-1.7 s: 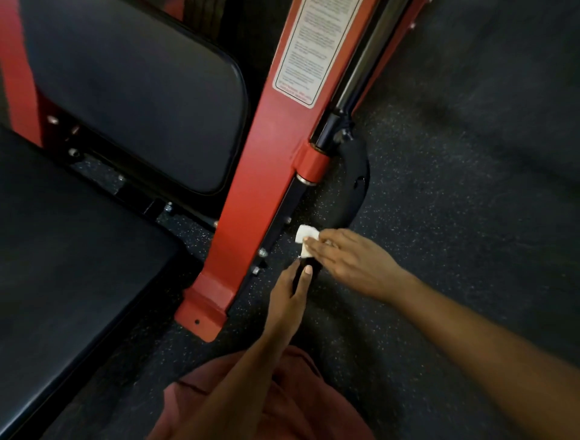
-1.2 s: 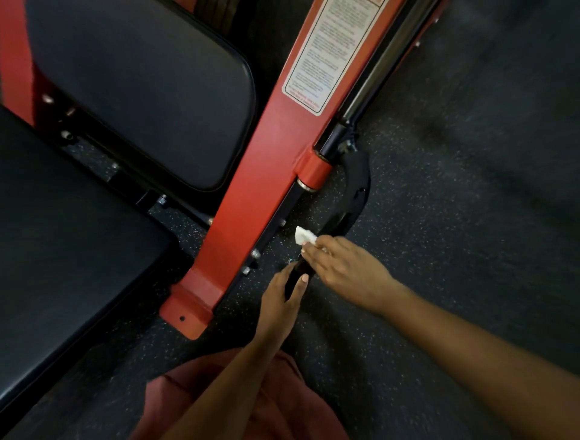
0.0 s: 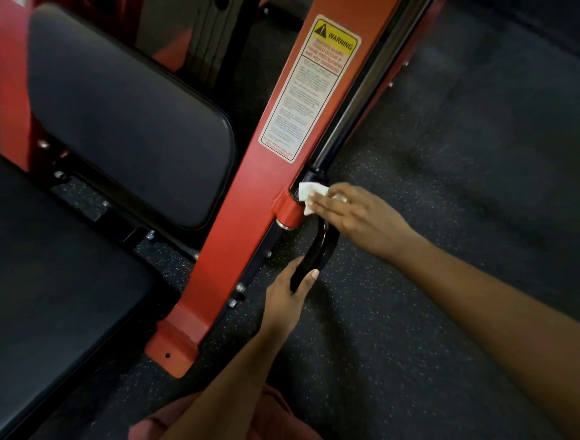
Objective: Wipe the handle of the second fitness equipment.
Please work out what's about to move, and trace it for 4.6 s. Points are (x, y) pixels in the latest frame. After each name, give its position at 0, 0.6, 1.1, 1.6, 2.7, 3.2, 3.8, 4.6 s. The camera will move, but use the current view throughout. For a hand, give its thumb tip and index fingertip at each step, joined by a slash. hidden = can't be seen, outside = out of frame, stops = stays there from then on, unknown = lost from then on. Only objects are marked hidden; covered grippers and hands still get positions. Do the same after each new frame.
white wipe: (313, 194) (296, 283) (314, 285) (305, 296) (300, 321) outside hidden hidden
left hand: (315, 268)/(311, 253) (290, 262)/(305, 274) (280, 283)/(300, 282) (294, 296)/(293, 279) (288, 310)/(289, 289) outside unknown
right hand: (342, 217)/(315, 201) (293, 315)/(288, 288) (295, 309)/(308, 282) (304, 303)/(312, 282) (308, 343)/(310, 317) unknown

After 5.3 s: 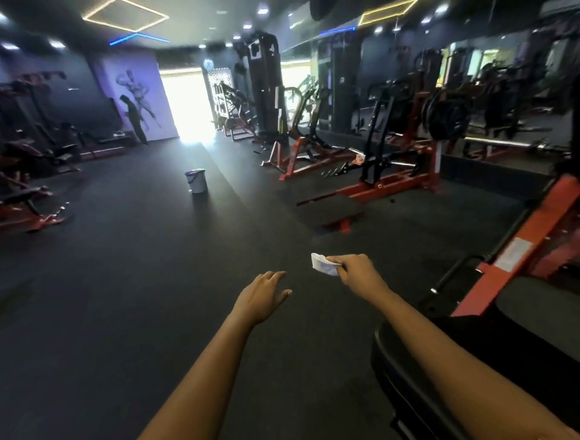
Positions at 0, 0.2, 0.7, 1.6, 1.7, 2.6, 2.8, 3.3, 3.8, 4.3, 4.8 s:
white wipe: (324, 265) (323, 223) (354, 176) (463, 129) (482, 120) outside outside outside outside outside outside
left hand: (291, 283)/(286, 263) (297, 235)/(295, 222) (325, 184)/(328, 178) (438, 139)/(446, 134) (453, 133)/(461, 129) outside outside outside outside outside outside
right hand: (333, 260)/(325, 255) (330, 221)/(326, 217) (356, 176)/(359, 176) (468, 131)/(472, 124) (485, 122)/(489, 117) outside outside outside outside outside outside

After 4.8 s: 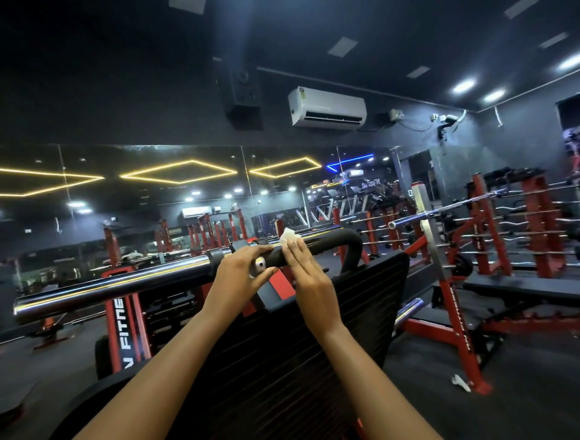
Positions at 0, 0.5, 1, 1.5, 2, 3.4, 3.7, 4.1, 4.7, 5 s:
white wipe: (288, 236) (288, 235) (301, 230) (315, 225) (334, 220) (365, 253) (338, 253) (337, 253) (293, 271) (287, 279)
left hand: (277, 270)/(273, 244) (254, 318)/(243, 282) (262, 324)/(256, 294) (292, 264)/(283, 246) (294, 263)/(287, 244) (315, 255)/(332, 228) (302, 255)/(307, 229) (274, 272)/(283, 244) (261, 276)/(265, 248) (260, 277)/(264, 249)
right hand: (303, 271)/(293, 241) (307, 279)/(291, 240) (323, 262)/(311, 231) (334, 261)/(324, 231) (351, 256)/(343, 228) (360, 259)/(358, 253) (337, 256)/(342, 246) (334, 255)/(344, 247) (291, 271)/(297, 258) (284, 278)/(292, 265)

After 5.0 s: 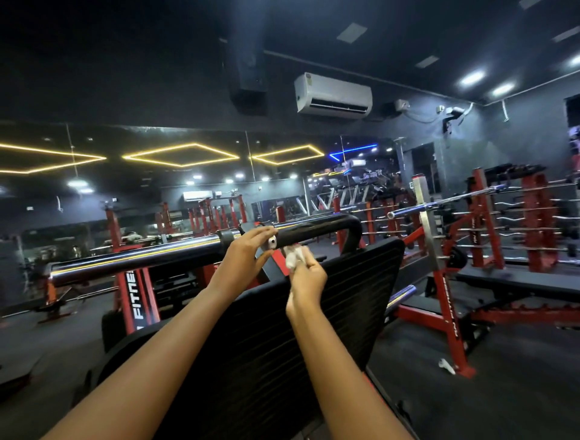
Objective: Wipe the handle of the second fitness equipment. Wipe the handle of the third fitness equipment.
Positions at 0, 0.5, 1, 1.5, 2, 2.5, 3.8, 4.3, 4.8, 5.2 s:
white wipe: (294, 257) (312, 209) (330, 208) (348, 206) (360, 213) (366, 234) (279, 262) outside hidden hidden
left hand: (270, 253)/(275, 229) (277, 264)/(288, 230) (276, 256)/(290, 229) (285, 245)/(311, 225) (286, 245)/(311, 223) (283, 251)/(309, 228) (266, 270)/(272, 239) outside unknown
right hand: (291, 255)/(298, 244) (311, 238)/(314, 208) (337, 243)/(331, 214) (362, 232)/(354, 208) (363, 230)/(365, 215) (364, 242)/(363, 234) (284, 272)/(286, 254) outside unknown

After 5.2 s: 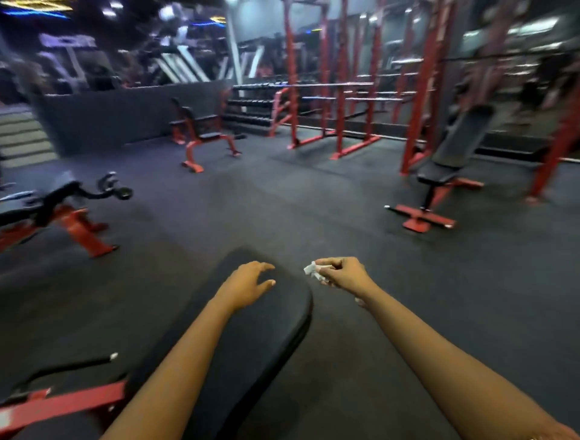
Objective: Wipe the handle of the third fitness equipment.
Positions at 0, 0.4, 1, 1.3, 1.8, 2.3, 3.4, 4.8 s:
white wipe: (316, 271) (487, 234) outside outside outside outside outside outside
left hand: (283, 275)/(282, 261) (445, 231)/(439, 220) (567, 180)/(563, 174) outside outside outside outside outside
right hand: (328, 267)/(323, 265) (496, 229)/(493, 226) outside outside outside outside outside outside

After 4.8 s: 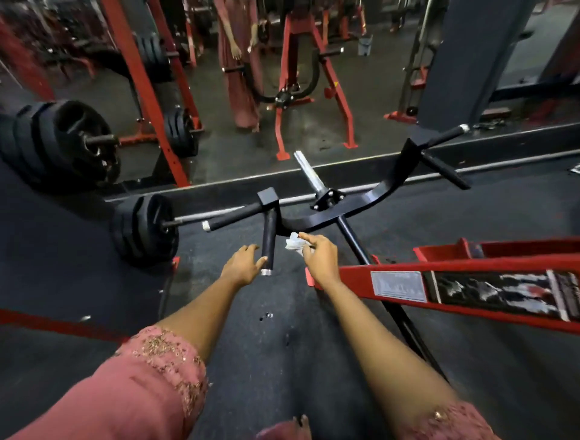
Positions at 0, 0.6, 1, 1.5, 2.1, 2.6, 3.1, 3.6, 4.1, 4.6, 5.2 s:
white wipe: (296, 243) (265, 215) (260, 246) (257, 236) (270, 225) (279, 233) (278, 247) (273, 245) (273, 263) (273, 281) (282, 255)
left hand: (265, 256)/(255, 246) (268, 265)/(262, 265) (268, 271)/(263, 270) (269, 272)/(262, 271) (270, 271)/(263, 270) (270, 272)/(265, 269) (270, 272)/(265, 270) (268, 274)/(266, 270) (268, 274)/(261, 267) (265, 276)/(260, 268) (271, 269)/(257, 259)
right hand: (308, 248)/(301, 235) (276, 222)/(264, 216) (270, 257)/(259, 251) (262, 241)/(263, 239) (282, 243)/(271, 228) (283, 244)/(282, 230) (279, 260)/(280, 242) (276, 264)/(274, 247) (275, 275)/(273, 266) (270, 287)/(273, 274) (287, 264)/(281, 249)

